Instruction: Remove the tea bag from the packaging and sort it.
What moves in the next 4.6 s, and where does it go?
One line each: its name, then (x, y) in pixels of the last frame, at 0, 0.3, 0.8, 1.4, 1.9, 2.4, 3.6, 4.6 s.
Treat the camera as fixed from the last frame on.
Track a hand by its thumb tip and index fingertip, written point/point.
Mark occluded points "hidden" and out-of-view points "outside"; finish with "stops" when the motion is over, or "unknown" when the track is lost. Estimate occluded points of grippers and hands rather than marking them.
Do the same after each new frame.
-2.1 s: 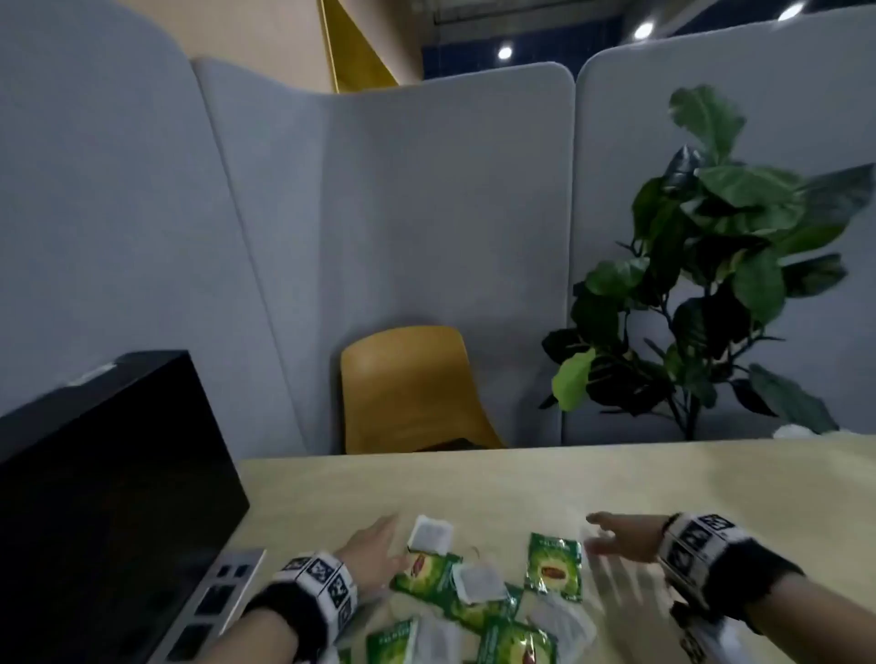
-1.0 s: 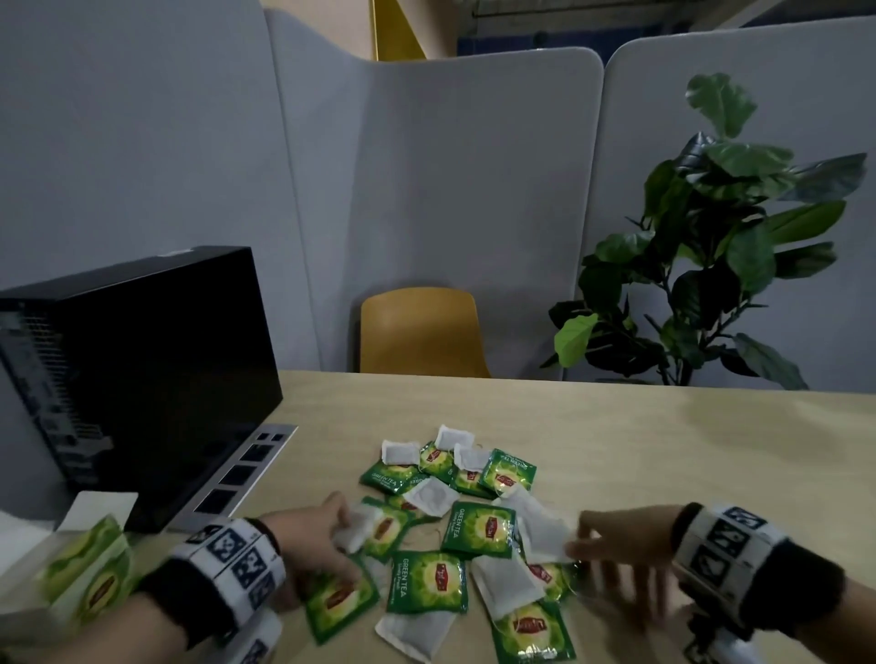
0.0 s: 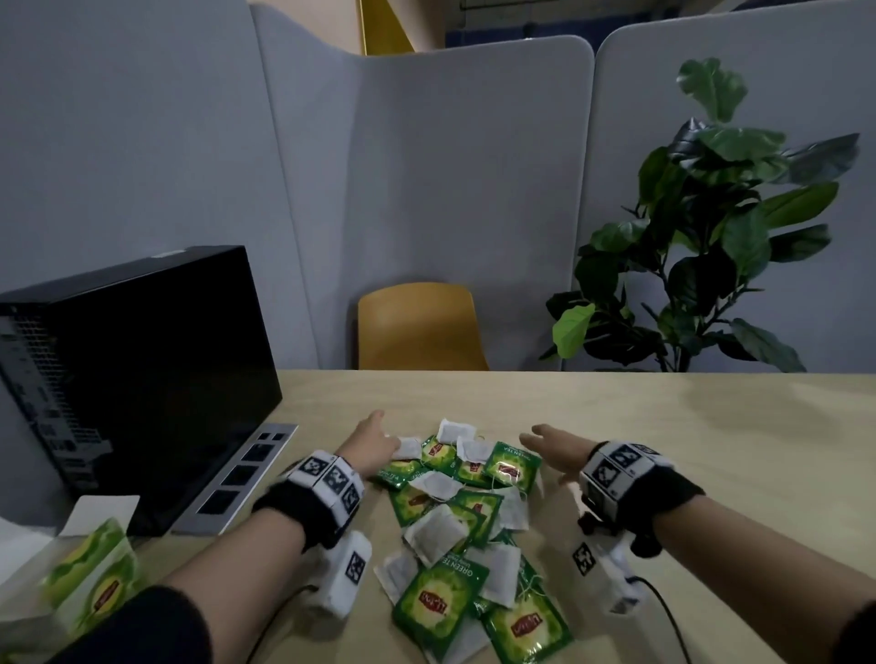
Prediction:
green tea packet: (511, 468) (480, 474) (518, 490) (518, 490) (518, 490) (518, 490) (485, 388) (375, 398)
white tea bag: (407, 448) (443, 453) (438, 467) (428, 491) (430, 486) (424, 484) (396, 412) hidden
white tea bag: (435, 534) (435, 534) (435, 534) (429, 536) (400, 486) (421, 468) (395, 408) hidden
white tea bag: (474, 448) (481, 446) (502, 478) (502, 478) (509, 475) (536, 457) (519, 377) (407, 367)
white tea bag: (456, 431) (456, 431) (468, 454) stops
left hand: (397, 437)/(382, 411) (427, 441)/(420, 430) (443, 448)/(449, 438) (433, 560)/(436, 507) (417, 489)/(412, 489) (432, 475)/(434, 474) (399, 404)/(407, 387) (383, 395)/(394, 385)
right hand: (521, 433)/(535, 430) (498, 444)/(496, 442) (514, 447)/(495, 442) (501, 465)/(490, 442) (507, 496)/(496, 467) (538, 469)/(523, 447) (509, 384)/(505, 379) (391, 378)/(402, 377)

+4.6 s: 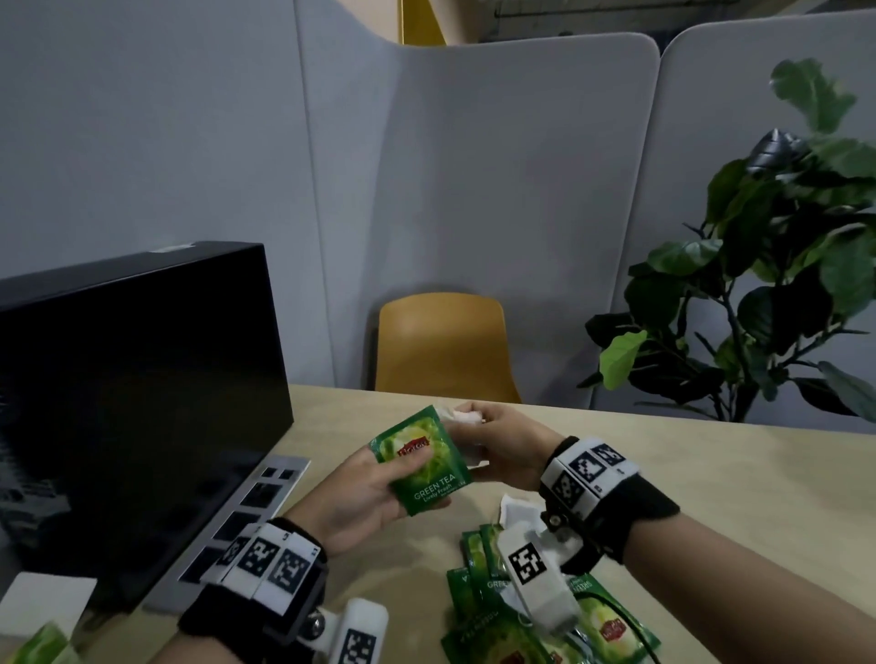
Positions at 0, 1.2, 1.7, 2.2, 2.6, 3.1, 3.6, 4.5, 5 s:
green tea packet: (420, 459) (374, 510) (374, 510) (374, 510) (374, 510) hidden hidden hidden hidden
green tea packet: (609, 623) (609, 623) (609, 623) (609, 623) outside outside (536, 462) hidden hidden
green tea packet: hidden (541, 581) (558, 601) (580, 590) (582, 587) (544, 454) (496, 439) hidden hidden
green tea packet: hidden hidden hidden (529, 619) (528, 616) (504, 523) (515, 522) hidden hidden
green tea packet: hidden hidden hidden hidden hidden (496, 610) (496, 610) (495, 568) (421, 552)
white tea bag: (463, 418) (626, 474) stops
white tea bag: hidden (529, 523) (564, 566) (667, 498) (701, 637) (695, 636) (566, 456) (607, 596) (597, 620)
white tea bag: (606, 662) (606, 662) (606, 662) (606, 662) (606, 662) (606, 662) (606, 662) (606, 662) (622, 649)
left hand: (428, 452)/(438, 434) (530, 585)/(508, 515) (544, 605)/(520, 546) (564, 615)/(525, 524) (552, 608)/(536, 537) (512, 482)/(503, 443) (484, 419)/(508, 430) (494, 578)/(511, 508) (460, 535)/(455, 478)
right hand: (435, 425)/(450, 425) (526, 557)/(517, 506) (563, 582)/(550, 540) (649, 501)/(641, 482) outside/(679, 633) outside/(657, 622) (527, 455)/(546, 436) (612, 629)/(569, 579) (596, 648)/(577, 601)

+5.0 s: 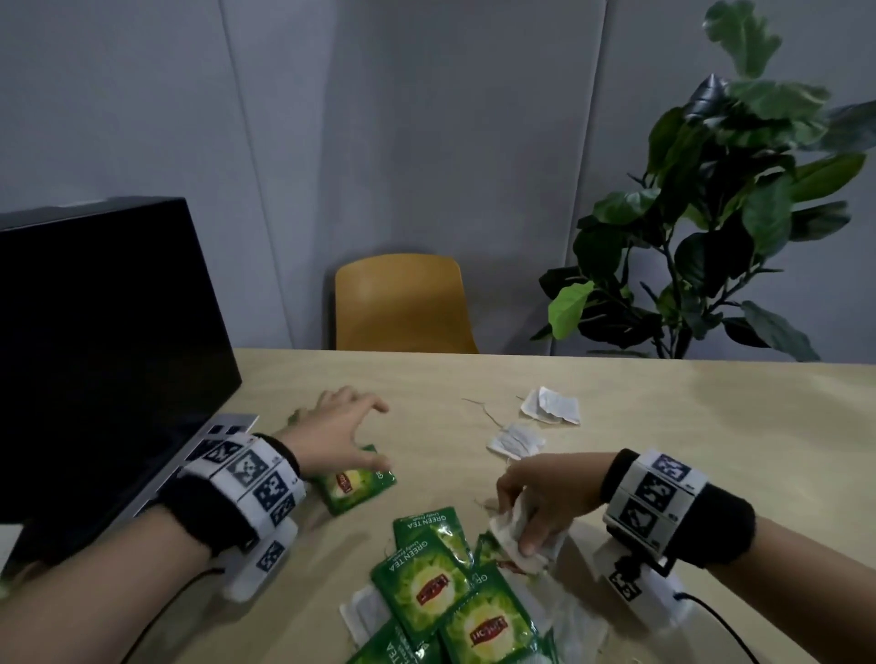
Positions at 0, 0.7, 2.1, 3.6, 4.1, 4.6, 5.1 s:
green tea packet: (353, 481) (285, 467) (285, 467) (285, 467) hidden hidden hidden
green tea packet: (422, 582) (401, 539) hidden (330, 484) hidden hidden hidden
green tea packet: (486, 626) (486, 626) (486, 626) (513, 621) (418, 427) (356, 399) (336, 399)
green tea packet: hidden hidden (435, 555) (477, 642) (424, 490) (408, 470) (367, 468)
green tea packet: hidden hidden (556, 569) (632, 634) (510, 439) (417, 416) (516, 398)
white tea bag: (517, 527) (536, 570) (555, 426) (555, 426) hidden hidden hidden
white tea bag: (531, 545) (561, 593) (582, 431) (582, 431) hidden hidden hidden
left hand: (396, 467)/(394, 418) (425, 543)/(424, 528) (411, 581)/(463, 526) (491, 598)/(489, 566) (409, 438)/(414, 438) (391, 423)/(398, 418) (355, 424)/(360, 416)
right hand: (515, 549)/(503, 515) (523, 594)/(522, 561) (538, 573)/(522, 523) (612, 606)/(608, 576) (512, 409)/(512, 405) (421, 386)/(428, 389) (515, 375)/(518, 380)

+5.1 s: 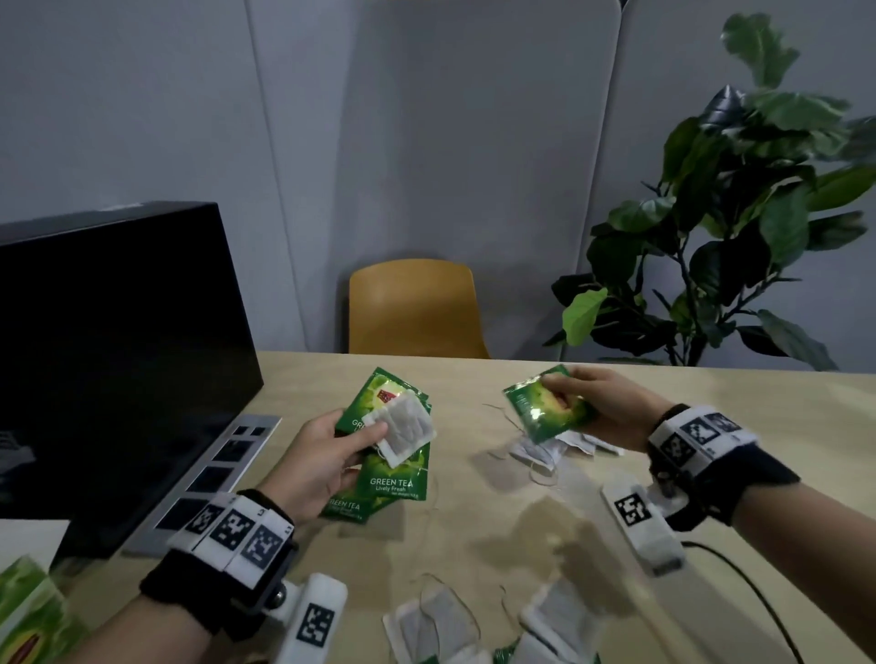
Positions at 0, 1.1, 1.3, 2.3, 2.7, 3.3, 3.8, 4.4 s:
green tea packet: (379, 401) (406, 383) (408, 381) hidden hidden hidden hidden hidden
green tea packet: (397, 470) (409, 468) (404, 472) (329, 484) (332, 487) (339, 495) (339, 495) hidden
green tea packet: (547, 403) (437, 425) (438, 430) (369, 491) (388, 513) stops
green tea packet: outside outside outside outside outside outside outside (330, 529)
white tea bag: (402, 427) (402, 405) (402, 403) (541, 392) (563, 435) stops
white tea bag: (561, 616) (561, 616) (561, 616) (561, 616) (561, 616) (579, 567) outside (456, 652)
white tea bag: (430, 628) (430, 628) (430, 628) (430, 628) (430, 628) (430, 628) (427, 661) outside
left hand: (385, 427)/(388, 418) (418, 442)/(399, 406) (412, 442)/(397, 406) (351, 452)/(351, 424) (392, 485)/(419, 456) outside/(477, 613) outside (348, 477)/(343, 482)
right hand: (542, 380)/(546, 385) (422, 387)/(432, 388) (428, 396)/(432, 395) (539, 375)/(540, 386) (556, 545)/(520, 517) (587, 607)/(550, 558) outside/(497, 625) outside/(395, 620)

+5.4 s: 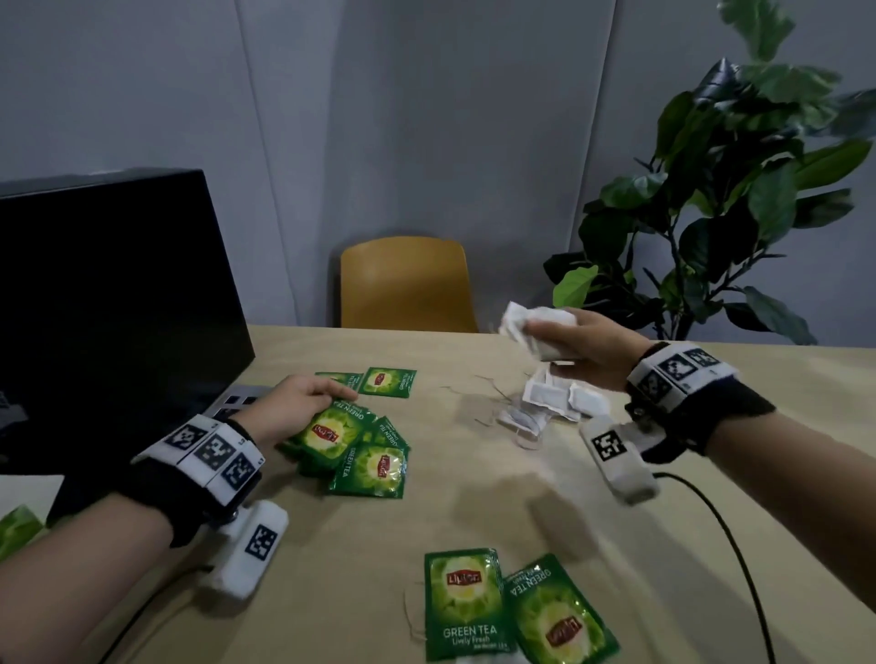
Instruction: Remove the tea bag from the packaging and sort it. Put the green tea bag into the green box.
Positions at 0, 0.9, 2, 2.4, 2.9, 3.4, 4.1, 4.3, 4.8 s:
green Lipton tea box: (16, 531) (16, 531) (16, 531) (16, 531) (16, 531) (30, 552) (51, 581) (150, 485) (189, 373)
green tea packet: (328, 433) (328, 458) (328, 458) (328, 458) hidden hidden hidden hidden hidden
green tea packet: (465, 602) (466, 545) (324, 409) (330, 422) hidden hidden hidden hidden hidden
green tea packet: (558, 619) (568, 607) (347, 414) (342, 429) (365, 419) hidden hidden hidden hidden
white tea bag: (538, 330) (598, 417) (598, 417) hidden hidden hidden hidden hidden hidden
white tea bag: hidden (491, 659) (503, 549) (546, 393) (511, 410) hidden hidden hidden hidden
left hand: (332, 394)/(357, 400) (468, 572)/(481, 514) (348, 412)/(331, 378) (342, 430)/(326, 396) (374, 475)/(380, 416) (236, 393)/(216, 338) (109, 514)/(104, 444) (210, 479)/(174, 410) (223, 381)/(165, 346)
right hand: (520, 326)/(520, 323) (575, 629)/(549, 557) (509, 542)/(501, 524) (540, 389)/(549, 372) (504, 430)/(505, 398) (261, 445)/(258, 417) (191, 478)/(212, 463) (251, 418)/(272, 408) (290, 300)/(301, 294)

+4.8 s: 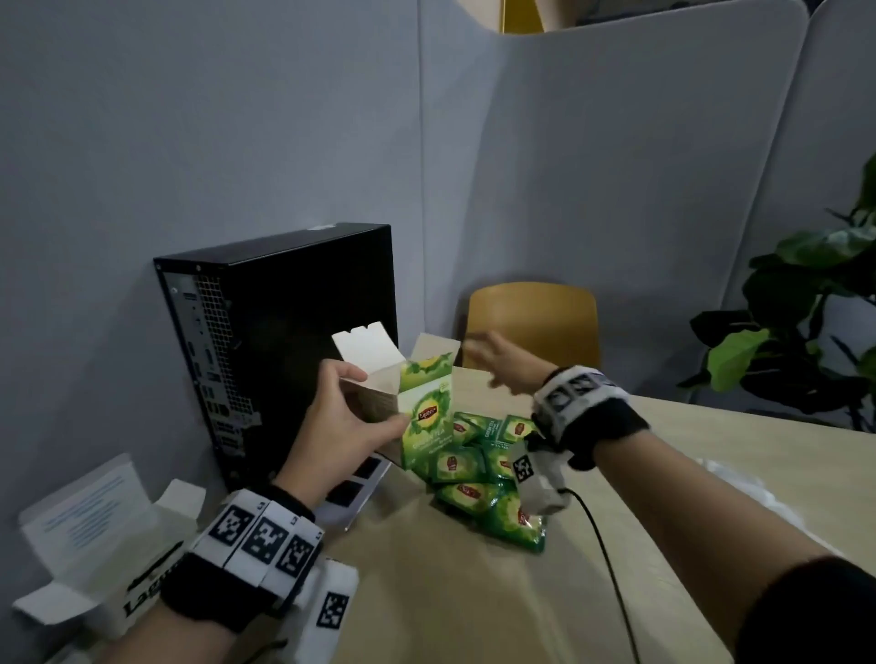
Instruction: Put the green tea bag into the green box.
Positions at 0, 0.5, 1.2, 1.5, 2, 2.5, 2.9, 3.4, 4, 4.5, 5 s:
green Lipton tea box: (411, 413) (402, 405) (500, 442) (500, 442) (500, 442) (500, 442) (500, 442) (500, 442) (500, 442) (485, 452) (487, 464)
green tea packet: hidden hidden (542, 556) (553, 558) (546, 505) (563, 528) (557, 463) (524, 426) (504, 356) (477, 424) hidden
green tea packet: hidden hidden (623, 555) (628, 567) (634, 492) (564, 479) (559, 444) (516, 405) (506, 348) (478, 415) hidden
left hand: (406, 416)/(366, 379) (394, 414)/(359, 377) (454, 410)/(422, 357) (560, 546)/(570, 508) (569, 519)/(569, 483) (563, 512)/(572, 482) (548, 441)/(535, 390) (557, 438)/(560, 401) (490, 375)/(468, 350) (477, 448)/(460, 439) (477, 450)/(459, 410)
right hand: (458, 345)/(462, 339) (468, 523)/(450, 471) (606, 499)/(588, 476) (633, 587)/(607, 531) (635, 497)/(614, 467) (569, 468)/(531, 423) (573, 429)/(565, 404) (537, 408)/(533, 379) (499, 355)/(503, 337) (478, 423)/(457, 409) (469, 443)/(467, 453)

